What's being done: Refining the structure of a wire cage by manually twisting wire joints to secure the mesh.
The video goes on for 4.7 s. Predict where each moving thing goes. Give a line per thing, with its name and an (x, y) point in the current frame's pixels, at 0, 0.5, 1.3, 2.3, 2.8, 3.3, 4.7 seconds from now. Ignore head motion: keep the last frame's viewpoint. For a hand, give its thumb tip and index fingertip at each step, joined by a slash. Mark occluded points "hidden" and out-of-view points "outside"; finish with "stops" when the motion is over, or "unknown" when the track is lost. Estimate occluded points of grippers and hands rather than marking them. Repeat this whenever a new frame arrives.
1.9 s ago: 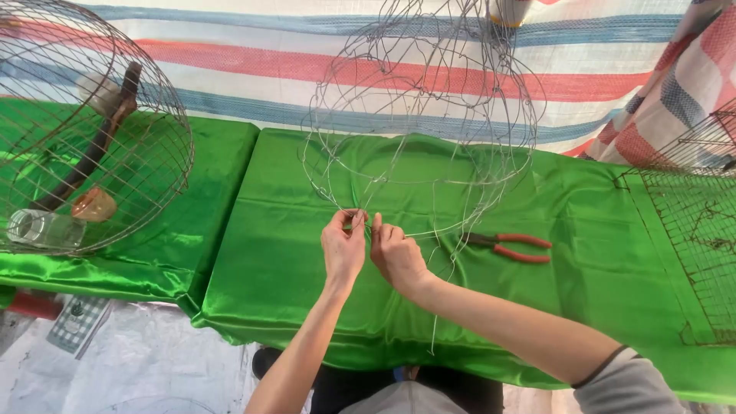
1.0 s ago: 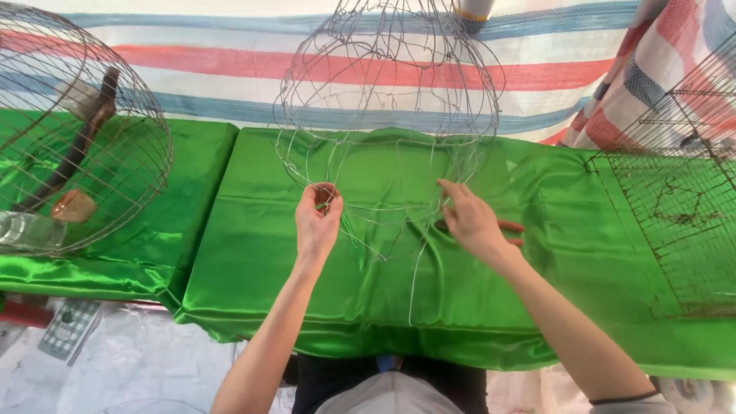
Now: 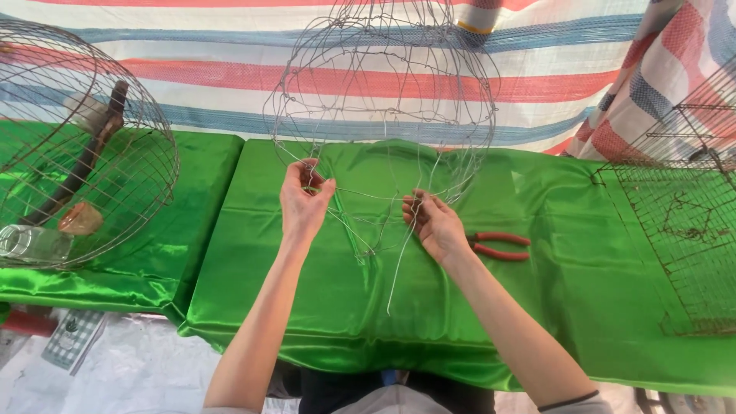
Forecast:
left hand: (330, 184)/(317, 165) (325, 189)/(314, 167) (328, 190)/(315, 171) (322, 199)/(318, 186) (319, 186)/(318, 183) (312, 188)/(313, 184) (334, 194)/(324, 192)
right hand: (427, 199)/(418, 194) (430, 197)/(423, 191) (405, 198)/(392, 193) (400, 205)/(392, 198) (401, 204)/(392, 196) (395, 206)/(387, 199) (454, 210)/(440, 202)

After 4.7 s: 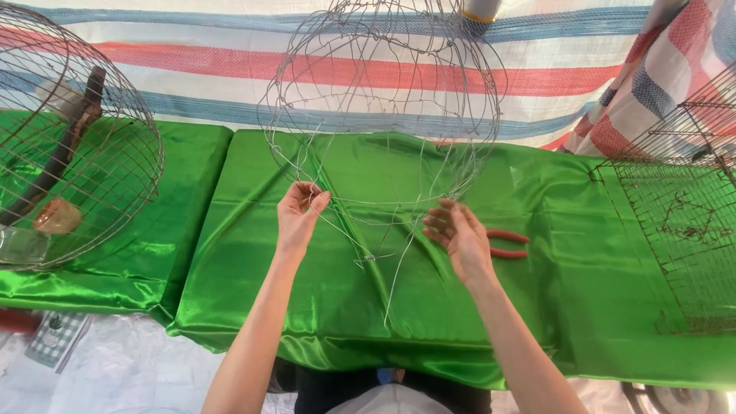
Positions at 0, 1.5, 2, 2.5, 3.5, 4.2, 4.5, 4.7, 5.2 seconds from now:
left hand: (334, 194)/(323, 191) (327, 203)/(306, 196) (373, 236)/(376, 232) (369, 231)/(370, 230) (359, 223)/(363, 223) (343, 223)/(348, 224) (337, 220)/(342, 223) (350, 223)/(353, 225) (350, 221)/(356, 224)
right hand: (458, 211)/(444, 202) (431, 191)/(434, 166) (423, 196)/(410, 201) (423, 207)/(402, 211) (387, 241)/(384, 232) (397, 236)/(396, 227) (388, 238)/(385, 231) (384, 241)/(378, 233) (371, 238)/(364, 235)

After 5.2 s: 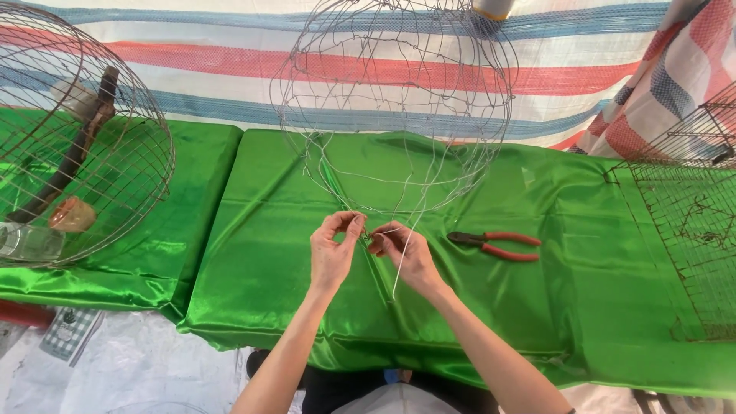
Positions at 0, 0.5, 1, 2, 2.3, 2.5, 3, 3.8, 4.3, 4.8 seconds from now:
left hand: (358, 220)/(364, 223) (359, 225)/(365, 234) (341, 217)/(341, 218) (398, 229)/(402, 226) (389, 222)/(390, 221) (386, 223)/(387, 221) (372, 226)/(371, 223) (391, 248)/(388, 234) (412, 221)/(402, 201) (414, 218)/(409, 208)
right hand: (379, 237)/(372, 235) (374, 231)/(371, 228) (404, 234)/(398, 227) (396, 236)/(388, 225) (426, 221)/(441, 208) (417, 228)/(428, 221) (406, 221)/(413, 219) (400, 212)/(406, 213) (404, 213)/(405, 200) (414, 229)/(403, 202)

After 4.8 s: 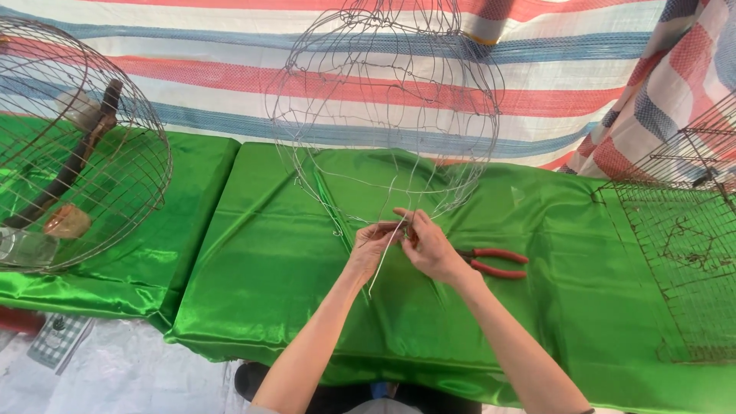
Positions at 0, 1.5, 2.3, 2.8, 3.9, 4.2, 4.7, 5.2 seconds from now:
left hand: (405, 232)/(401, 222) (400, 227)/(397, 218) (400, 230)/(397, 224) (401, 233)/(398, 227) (399, 237)/(395, 230) (399, 231)/(396, 227) (397, 221)/(395, 216) (399, 218)/(396, 212)
right hand: (405, 243)/(395, 216) (406, 224)/(404, 225) (492, 146)/(482, 128) (474, 125)/(469, 118) (473, 128)/(457, 117) (485, 170)/(475, 159) (440, 212)/(431, 198) (418, 234)/(416, 215)

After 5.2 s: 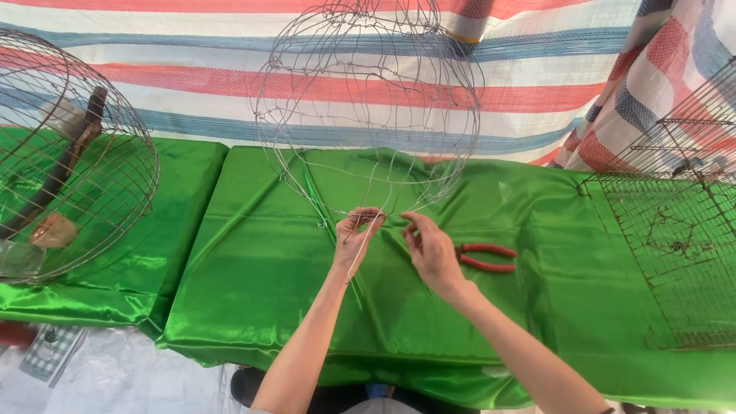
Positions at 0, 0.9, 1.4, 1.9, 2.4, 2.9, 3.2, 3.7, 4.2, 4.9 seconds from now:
left hand: (386, 219)/(384, 213) (385, 223)/(384, 219) (385, 224)/(383, 222) (366, 232)/(379, 249) (384, 208)/(392, 230) (381, 219)/(390, 214) (382, 221)/(392, 212) (381, 218)/(385, 207) (379, 216)/(386, 208) (375, 211)/(376, 217)
right hand: (407, 234)/(403, 216) (391, 221)/(389, 216) (388, 223)/(388, 232) (389, 221)/(386, 232) (389, 225)/(387, 233) (384, 224)/(384, 232) (385, 227)/(385, 235) (387, 227)/(385, 231) (380, 222)/(383, 226) (385, 225)/(383, 207)

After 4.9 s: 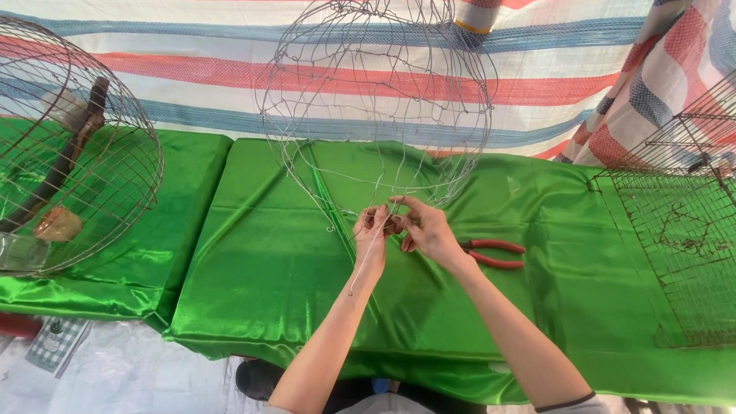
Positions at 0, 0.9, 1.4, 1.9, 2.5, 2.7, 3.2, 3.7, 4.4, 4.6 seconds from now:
left hand: (384, 206)/(385, 212) (370, 202)/(384, 214) (368, 204)/(381, 215) (373, 209)/(379, 214) (382, 212)/(377, 211) (384, 211)/(383, 208) (391, 219)/(388, 208) (387, 210)/(384, 208) stops
right hand: (395, 220)/(393, 202) (399, 214)/(395, 216) (394, 214)/(397, 221) (399, 234)/(401, 213) (405, 204)/(390, 206) (407, 200)/(385, 206) (397, 195)/(379, 218) (388, 219)/(389, 208) (381, 210)/(392, 219) (381, 205)/(387, 210)

